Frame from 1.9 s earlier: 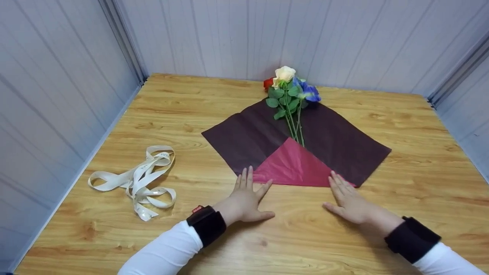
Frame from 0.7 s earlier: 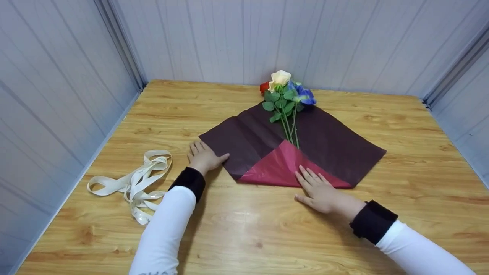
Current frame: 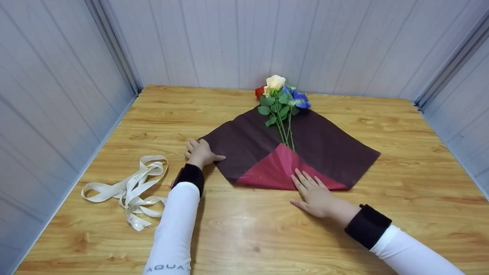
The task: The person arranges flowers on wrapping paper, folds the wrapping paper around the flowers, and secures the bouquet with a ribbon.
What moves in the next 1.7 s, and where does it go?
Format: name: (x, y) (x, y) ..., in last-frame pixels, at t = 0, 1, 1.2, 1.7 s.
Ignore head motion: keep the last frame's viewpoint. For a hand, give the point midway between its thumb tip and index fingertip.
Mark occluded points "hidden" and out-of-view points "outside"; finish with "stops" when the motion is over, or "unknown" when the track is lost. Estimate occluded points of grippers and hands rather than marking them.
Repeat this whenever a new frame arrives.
left hand: (213, 150) (229, 150) (239, 146) (252, 130)

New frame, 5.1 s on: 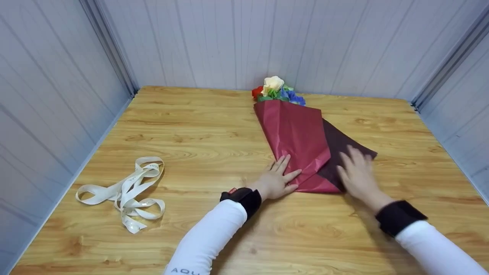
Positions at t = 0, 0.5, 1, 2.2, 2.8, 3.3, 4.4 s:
maroon wrapping paper: hidden (306, 143) (303, 147) (304, 151) stops
bunch of artificial flowers: (278, 92) (279, 90) (275, 95) (275, 99) stops

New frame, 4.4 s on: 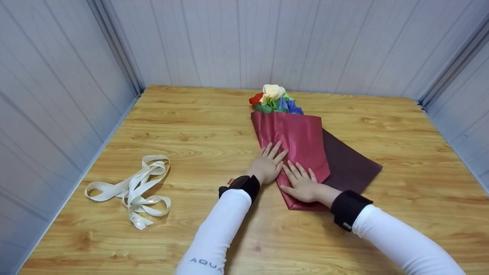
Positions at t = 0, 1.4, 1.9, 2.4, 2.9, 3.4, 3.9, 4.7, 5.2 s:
maroon wrapping paper: (305, 154) (304, 154) (305, 154) (304, 154) (292, 144) (284, 148) (284, 147) (289, 144) (290, 142)

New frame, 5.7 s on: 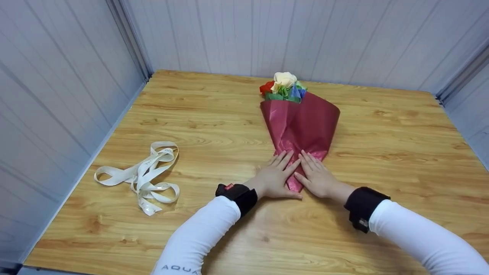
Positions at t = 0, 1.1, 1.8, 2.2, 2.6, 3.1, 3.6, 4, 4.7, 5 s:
right hand: (297, 162) (308, 157) (332, 132) (301, 149) (301, 151) (284, 147) (282, 134) (276, 143) (280, 159) (284, 162)

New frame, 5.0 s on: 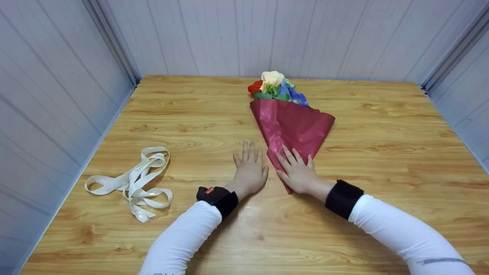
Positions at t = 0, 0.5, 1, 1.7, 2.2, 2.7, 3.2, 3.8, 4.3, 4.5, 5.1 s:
maroon wrapping paper: (292, 134) (321, 131) (382, 128) (402, 126) (402, 127) (403, 127) (402, 127) (401, 127) (405, 132) (408, 135) (403, 134)
bunch of artificial flowers: (277, 89) (304, 87) (368, 87) (388, 87) stops
right hand: (275, 160) (307, 154) (360, 149) (386, 140) (389, 148) (384, 153) (385, 150) (388, 138) (423, 147) (419, 156) unknown

